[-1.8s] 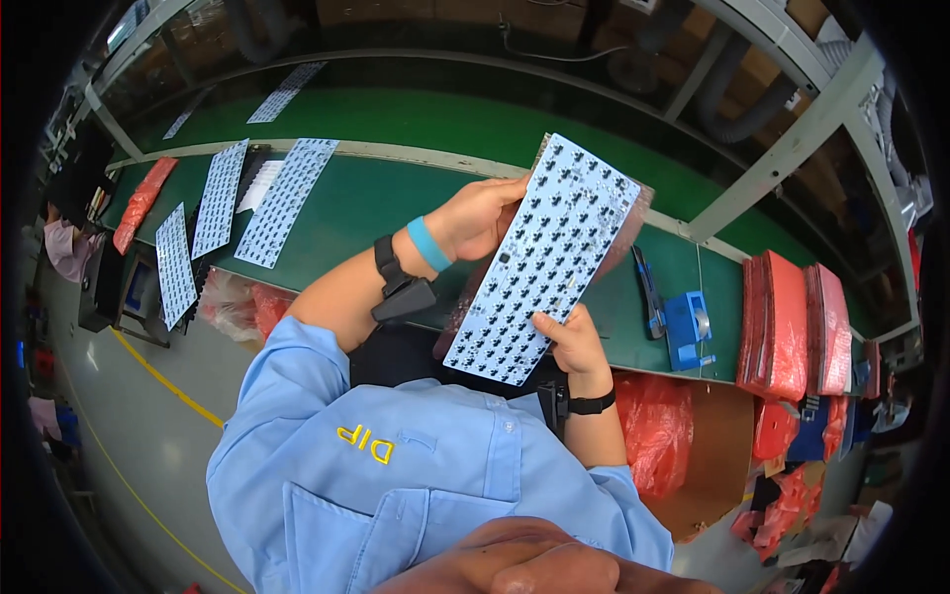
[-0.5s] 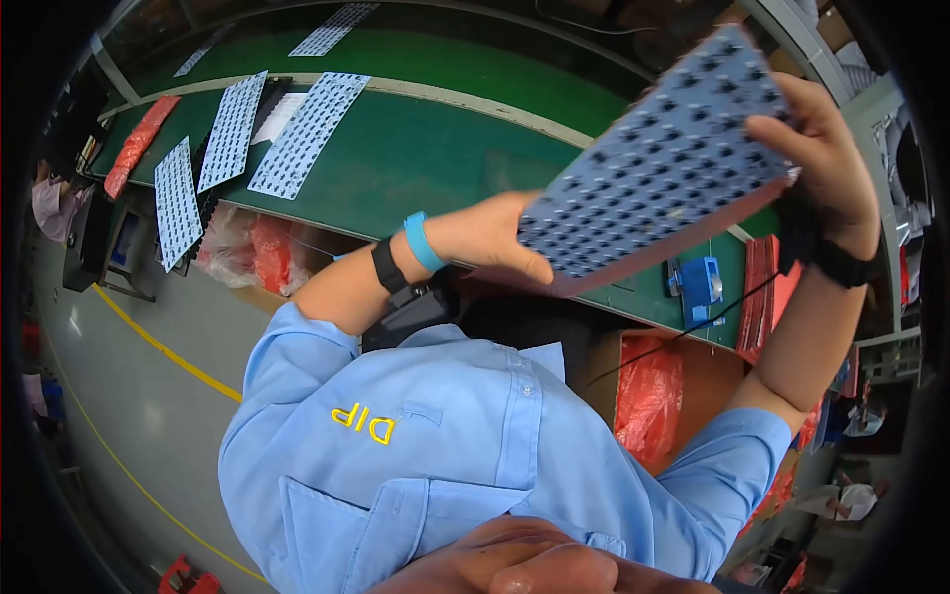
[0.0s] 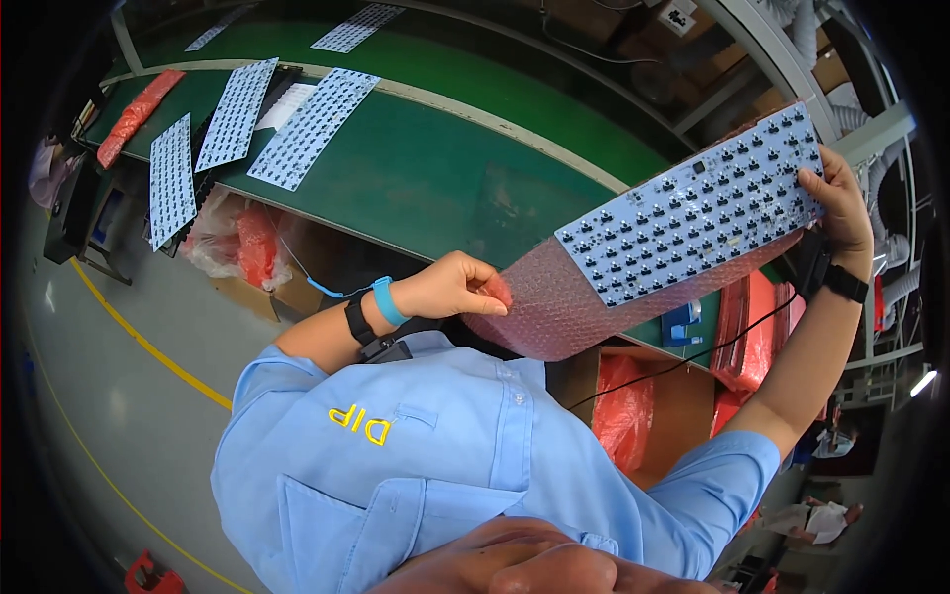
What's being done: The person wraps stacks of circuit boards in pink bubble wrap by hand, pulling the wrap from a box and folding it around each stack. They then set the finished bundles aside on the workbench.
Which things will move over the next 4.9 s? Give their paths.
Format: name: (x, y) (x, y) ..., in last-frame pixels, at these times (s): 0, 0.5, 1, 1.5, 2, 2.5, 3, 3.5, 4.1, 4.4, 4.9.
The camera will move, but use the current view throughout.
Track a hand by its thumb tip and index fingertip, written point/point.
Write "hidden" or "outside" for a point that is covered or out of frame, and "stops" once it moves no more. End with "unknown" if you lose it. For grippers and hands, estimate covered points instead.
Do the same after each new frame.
pink bubble wrap with bundled circuit boards: (572, 309) (564, 283) (551, 231) (540, 226) (542, 228) (545, 213) (556, 217) (556, 217) (546, 225) (522, 257) (544, 247)
white keyboard circuit board: (698, 208) (695, 186) (555, 203) (537, 217) (536, 224) (534, 215) (541, 218) (541, 218) (541, 218) hidden hidden
white keyboard circuit board: (358, 28) (358, 28) (358, 28) (358, 28) (358, 28) (431, 34) (490, 55) (631, 159) (656, 146) (587, 169) (545, 186)
left hand: (503, 311)/(507, 306) (496, 325)/(503, 323) (490, 291)/(493, 293) (480, 301)/(484, 299) (457, 208)/(445, 209) (415, 65)/(385, 38) (424, 54)/(432, 57) (461, 216)/(480, 204) (495, 272)/(502, 246) (490, 284)/(493, 274) (489, 284)/(482, 272)
right hand: (801, 170)/(783, 146) (786, 164)/(772, 146) (550, 264)/(546, 238) (503, 294)/(518, 271) (511, 296)/(512, 280) (515, 301)/(514, 281) (575, 263)/(574, 250) (685, 170)/(675, 153) (696, 218)/(695, 196) (589, 250)/(577, 229) (542, 257)/(551, 235)

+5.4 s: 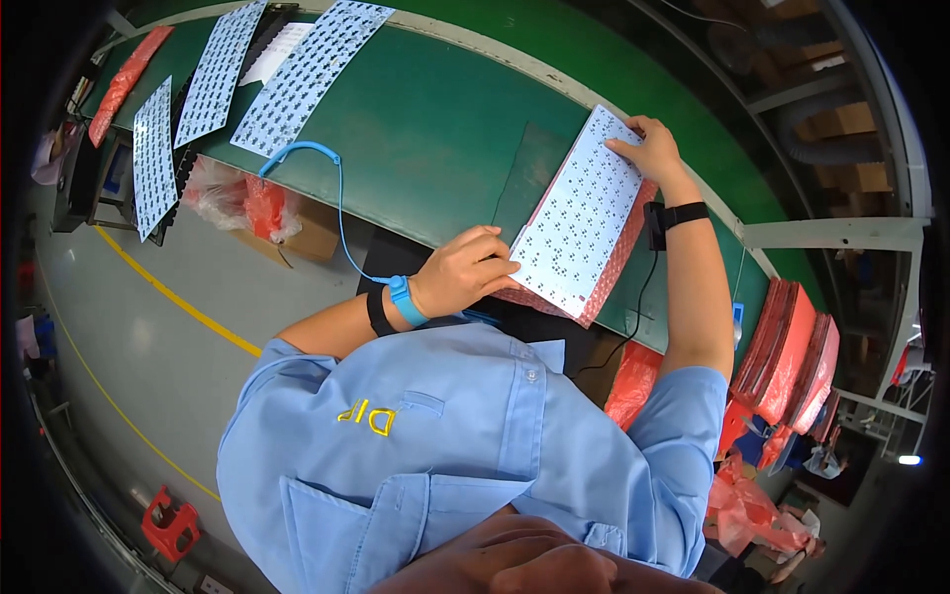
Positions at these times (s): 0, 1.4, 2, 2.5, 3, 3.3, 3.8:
pink bubble wrap with bundled circuit boards: (609, 260) (550, 279) (573, 317) (594, 246) (588, 214) (589, 220) (590, 210)
white keyboard circuit board: (580, 211) (596, 324) (758, 327) (653, 273) (582, 240) (588, 230) (606, 193)
left hand: (512, 283)/(513, 265) (490, 244)/(489, 231) (485, 314)/(486, 299) (526, 303)/(531, 303) (504, 297)/(511, 292) (493, 301)/(494, 294) outside
right hand: (609, 143)/(628, 124) (660, 278)/(670, 267) (866, 317)/(876, 281) (670, 243)/(668, 231) (508, 275)/(551, 240) (512, 287)/(545, 242) (559, 287)/(564, 277)

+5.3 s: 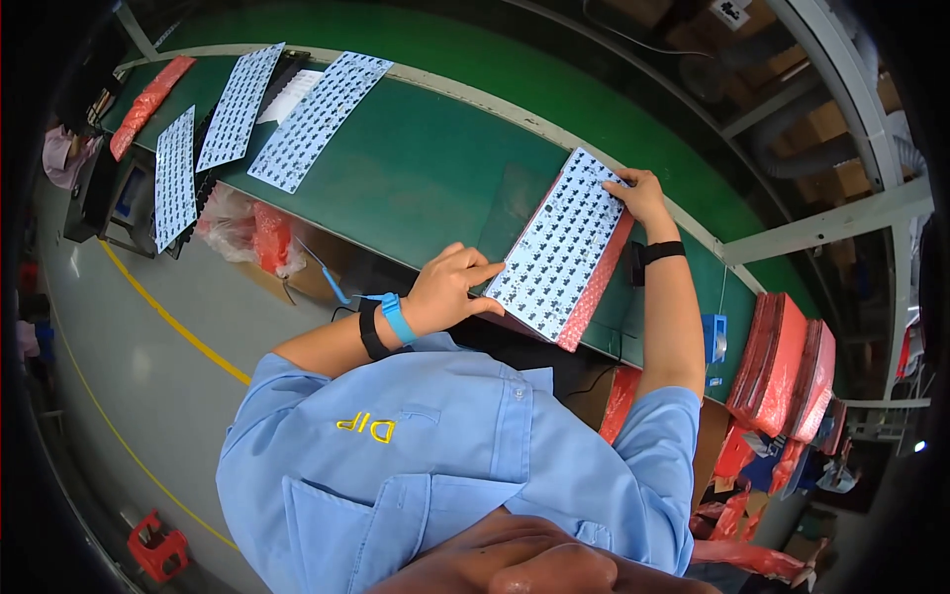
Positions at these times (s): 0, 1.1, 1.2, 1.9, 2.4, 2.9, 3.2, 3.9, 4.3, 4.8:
pink bubble wrap with bundled circuit boards: (594, 275) (569, 337) (566, 336) (558, 272) (560, 275) (573, 277) (555, 251) (549, 241) (555, 234) (555, 288)
white keyboard circuit board: (558, 242) (724, 291) (727, 284) (572, 277) (751, 258) (675, 227) (531, 263) (490, 223) (526, 225) hidden
white keyboard circuit board: (319, 119) (319, 119) (319, 119) (319, 119) (319, 119) (319, 119) (319, 119) (319, 119) (332, 109) (633, 183)
left hand: (497, 311)/(504, 262) (485, 347)/(499, 329) (486, 343)/(500, 328) (490, 313)/(486, 296) (433, 292)/(437, 293) (445, 310)/(458, 311) (459, 320)/(473, 325) (386, 222)/(373, 209) (326, 164)/(288, 131) (518, 280)/(496, 178)
right hand: (605, 185)/(614, 174) (832, 313)/(838, 260) (831, 304)/(837, 252) (632, 274)/(624, 242) (820, 314)/(839, 278) (726, 246)/(732, 208) (551, 286)/(555, 259) (507, 305)/(536, 261) (508, 308)/(535, 261) (687, 227)/(663, 211)

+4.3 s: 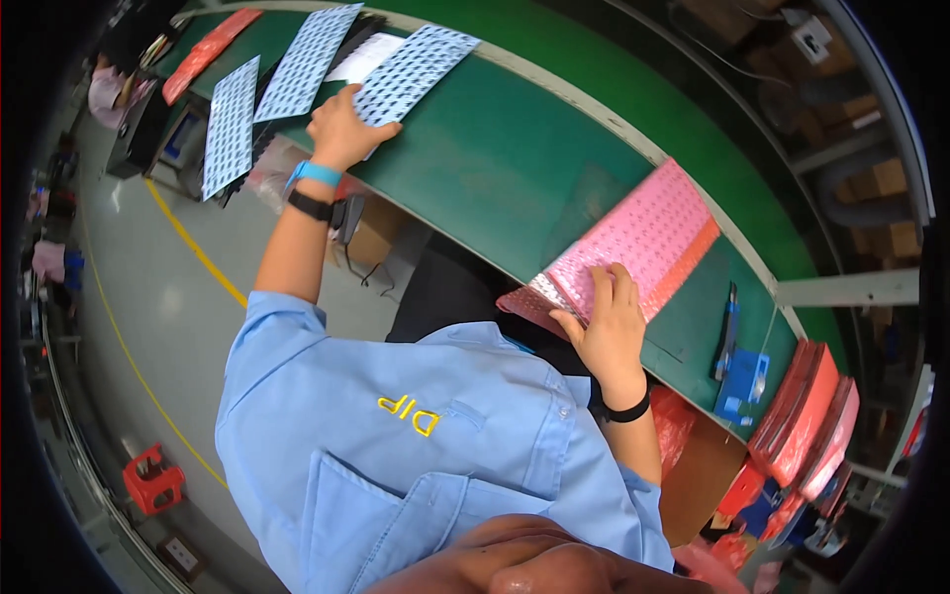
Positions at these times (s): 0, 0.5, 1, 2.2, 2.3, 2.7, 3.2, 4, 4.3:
pink bubble wrap with bundled circuit boards: (631, 245) (623, 301) (616, 297) (668, 245) (678, 268) (609, 306) (615, 314) (719, 304) (767, 289)
white keyboard circuit board: (411, 76) (721, 206) (637, 248) (673, 274) (676, 298) (617, 324) (620, 330) (810, 413) (889, 380)
left hand: (396, 132)/(358, 92) (586, 285)/(584, 178) (551, 288)/(557, 251) (548, 296)/(550, 267) (540, 295)/(542, 268) (507, 263)/(521, 250) (494, 266)/(501, 252) (512, 259)/(521, 253) (462, 280)/(476, 277)
right hand: (565, 310)/(601, 267) (759, 265)/(739, 244) (654, 296)/(639, 259) (760, 246)/(767, 211) (770, 299)/(789, 262) (669, 355)/(693, 346) (656, 359)/(671, 338) unknown

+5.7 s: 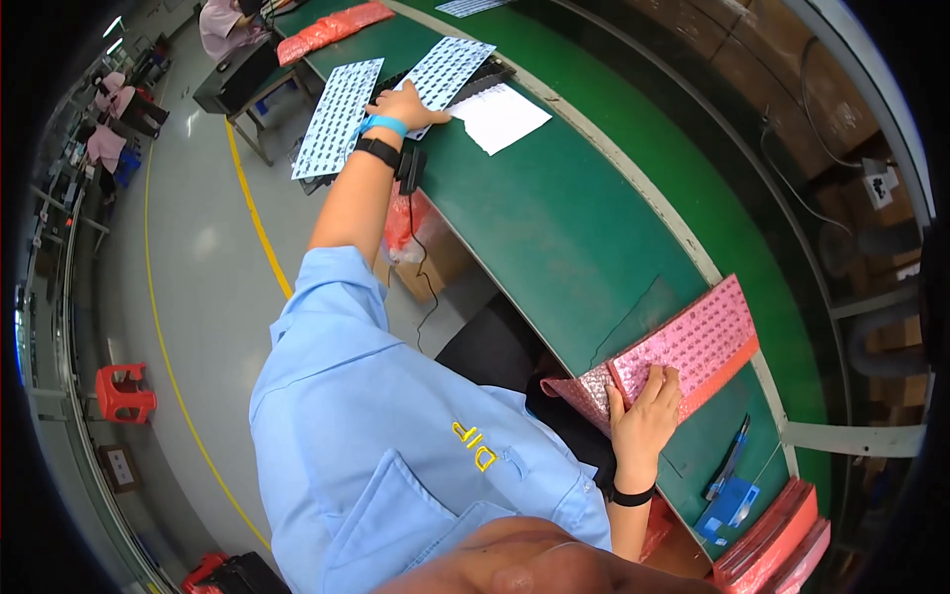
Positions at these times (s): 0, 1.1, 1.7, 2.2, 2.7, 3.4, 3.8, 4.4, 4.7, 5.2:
pink bubble wrap with bundled circuit boards: (668, 353) (670, 410) (681, 408) (751, 387) (720, 364) (673, 365) (660, 376) (674, 431) (672, 396) (690, 380)
white keyboard circuit board: (441, 79) (679, 353) (683, 355) (746, 428) (713, 392) (677, 356) (664, 365) (674, 399) (688, 340) hidden
left hand: (446, 112)/(411, 76) (606, 381)/(630, 350) (609, 376)/(629, 345) (607, 409)/(620, 391) (535, 367)/(541, 362) (523, 433)/(537, 432) (518, 434)/(535, 438) (688, 343)/(704, 359) (653, 389)/(665, 362) (709, 352)/(720, 355)
right hand: (617, 391)/(658, 368) (751, 317)/(749, 312) (738, 316)/(740, 310) (836, 447)/(862, 386) unknown

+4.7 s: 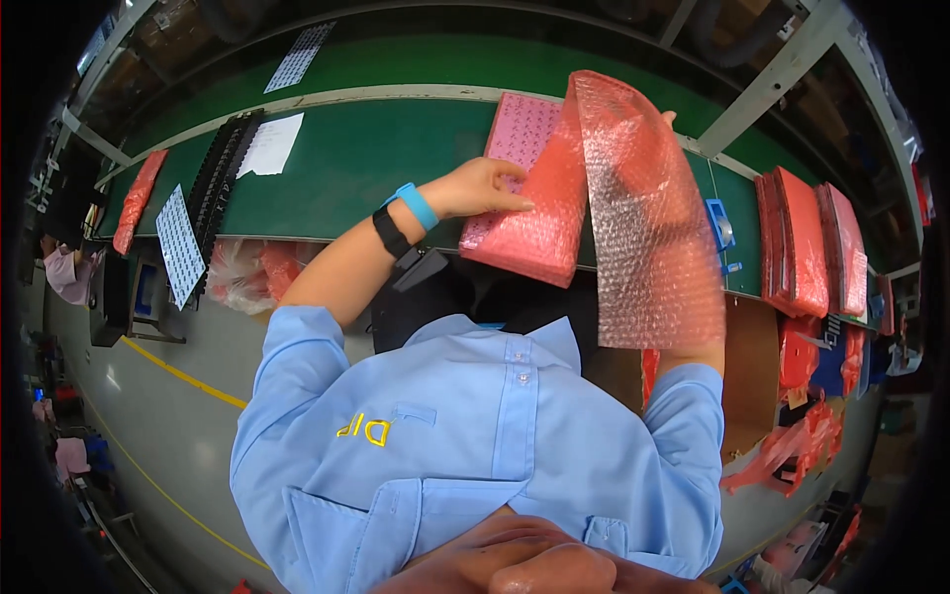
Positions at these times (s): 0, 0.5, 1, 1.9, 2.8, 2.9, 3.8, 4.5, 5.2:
pink bubble wrap with bundled circuit boards: (542, 193) (541, 169) (526, 185) (549, 131) (531, 188) (526, 193) (529, 185) (556, 159) (547, 183)
left hand: (524, 204)/(522, 181) (531, 136)/(552, 132) (523, 92)/(533, 93) (533, 26)/(545, 33) (489, 258)/(494, 233) (501, 215)/(504, 204) (525, 99)/(529, 103) (523, 203)/(531, 170) (464, 76)/(427, 50)
right hand: (670, 101)/(606, 89) (689, 10)/outside (559, 110)/(563, 123) (601, 36)/(592, 30) (547, 253)/(543, 226) (563, 193)/(554, 184) (579, 126)/(583, 128) (564, 203)/(568, 170) (566, 223)/(570, 221)

